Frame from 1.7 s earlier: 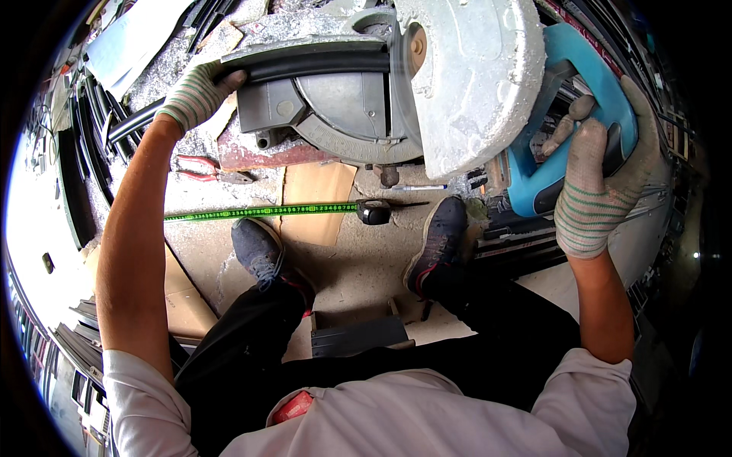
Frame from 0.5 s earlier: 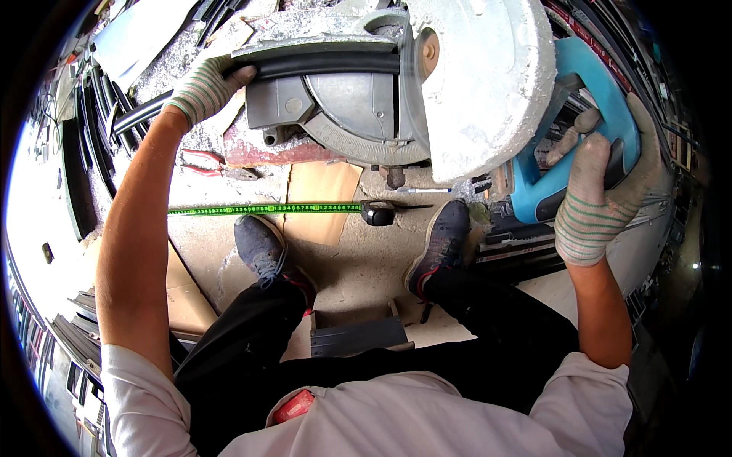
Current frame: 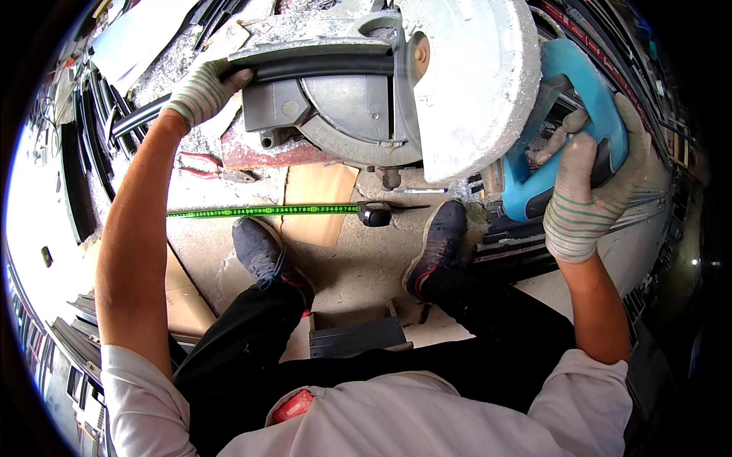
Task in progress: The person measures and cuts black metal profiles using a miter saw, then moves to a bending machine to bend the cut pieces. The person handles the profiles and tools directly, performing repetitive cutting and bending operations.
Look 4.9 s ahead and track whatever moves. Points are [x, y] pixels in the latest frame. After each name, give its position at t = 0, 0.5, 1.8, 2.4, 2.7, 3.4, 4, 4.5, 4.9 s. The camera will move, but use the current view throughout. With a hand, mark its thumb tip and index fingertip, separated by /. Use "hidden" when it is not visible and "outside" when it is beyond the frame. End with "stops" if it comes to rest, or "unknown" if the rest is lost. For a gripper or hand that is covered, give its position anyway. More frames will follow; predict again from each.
miter saw head with blue handle: [501, 97] [500, 101] [512, 101] [489, 105] [490, 112] [476, 33] outside outside outside
black metal profile: [270, 69] [269, 70] [255, 73] [259, 68] [255, 70] [190, 121] [151, 284] [172, 320] [170, 317]
left hand: [252, 74]/[242, 73] [249, 75]/[239, 75] [236, 78]/[231, 81] [241, 75]/[237, 74] [244, 73]/[239, 71] [182, 124]/[169, 135] [167, 284]/[141, 282] [193, 321]/[161, 320] [201, 318]/[170, 307]
right hand: [580, 130]/[610, 95] [568, 136]/[613, 103] [522, 160]/[580, 127] [507, 168]/[557, 133] [516, 167]/[567, 131] unknown

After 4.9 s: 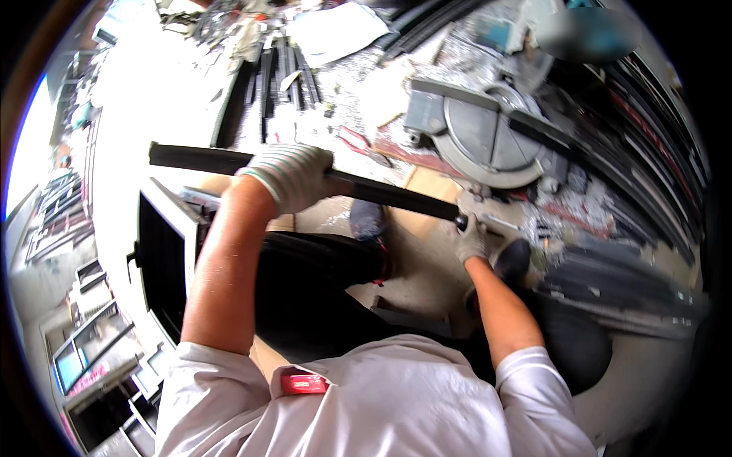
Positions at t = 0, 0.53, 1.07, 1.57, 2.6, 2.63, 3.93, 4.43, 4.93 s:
black metal profile: [320, 179] [314, 184] [315, 195] [314, 207] [310, 201] [307, 209] [156, 67] [120, 70] [64, 133]
tape measure with green blade: [461, 222] [462, 220] [461, 221] [457, 220] [475, 206] [475, 206] hidden hidden hidden
left hand: [347, 186]/[320, 178] [355, 202]/[327, 194] [356, 213]/[326, 202] [345, 218]/[317, 205] [383, 206]/[355, 201] [382, 208]/[354, 200] [69, 194]/[76, 197] [49, 124]/[49, 112] [63, 128]/[67, 129]
right hand: [451, 225]/[468, 217] [451, 220]/[467, 216] [454, 218]/[467, 214] [448, 218]/[463, 218] [496, 262]/[501, 254] [498, 261]/[506, 248] [177, 11]/outside outside unknown

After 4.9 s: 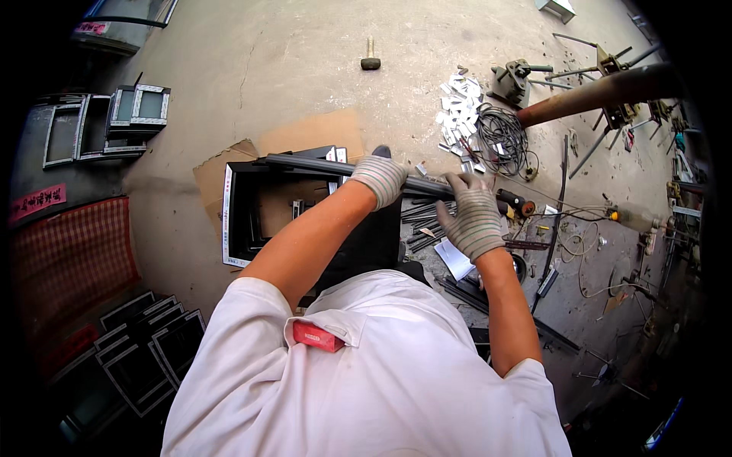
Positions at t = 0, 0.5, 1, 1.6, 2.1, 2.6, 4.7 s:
black metal profile: [389, 181] [318, 82] [348, 14] outside outside outside [598, 58]
left hand: [394, 186]/[393, 176] [323, 83]/[313, 89] [347, 15]/[334, 24] outside outside outside [594, 49]/[592, 46]
right hand: [435, 206]/[443, 176] [465, 115]/[467, 122] [483, 52]/[482, 64] outside outside [594, 3]/[588, 1] unknown

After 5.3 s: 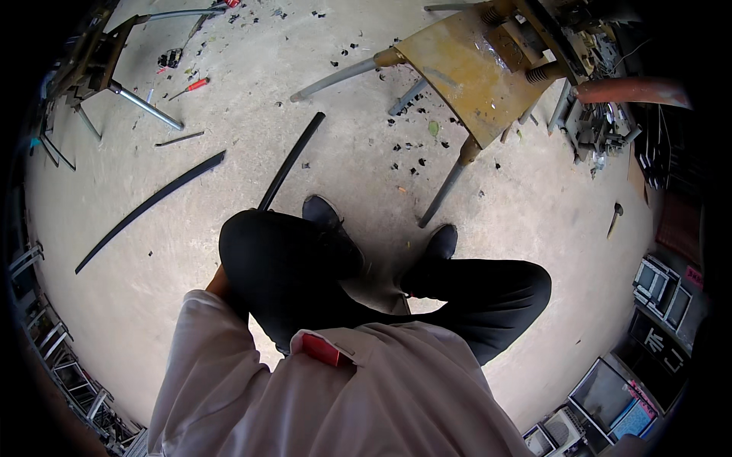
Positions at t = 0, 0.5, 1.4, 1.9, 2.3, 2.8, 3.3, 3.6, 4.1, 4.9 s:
black metal profile: [272, 192] [293, 199] [303, 181] [265, 164] [185, 182] [298, 105] [376, 107] [391, 104] stops
black metal profile: [276, 192] [295, 201] [309, 185] stops
left hand: [260, 209]/[249, 216] [262, 217]/[253, 222] [266, 219]/[259, 222] [237, 213]/[246, 210] [187, 230]/[177, 224] [257, 165]/[235, 149] [331, 141]/[313, 119] [347, 141]/[329, 125] [350, 138]/[330, 125] [355, 139]/[336, 127]
right hand: [645, 256]/[626, 213] [469, 324]/[466, 291] [444, 383]/[460, 337] unknown

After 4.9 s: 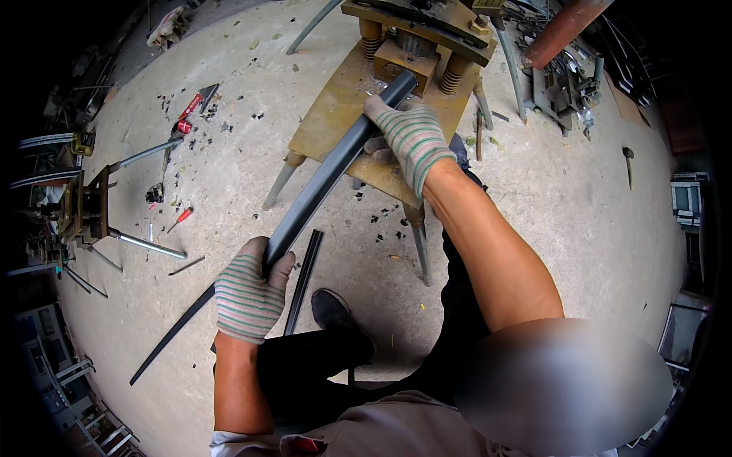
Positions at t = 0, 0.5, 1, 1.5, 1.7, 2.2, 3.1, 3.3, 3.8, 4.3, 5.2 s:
left hand: [289, 256]/[271, 250] [287, 258]/[269, 249] [287, 260]/[267, 254] [287, 262]/[266, 255] [286, 262]/[266, 254] [288, 263]/[270, 257] [291, 260]/[271, 256] [289, 261]/[270, 256] [283, 261]/[263, 253] [279, 260]/[258, 255] [272, 267]/[254, 276]

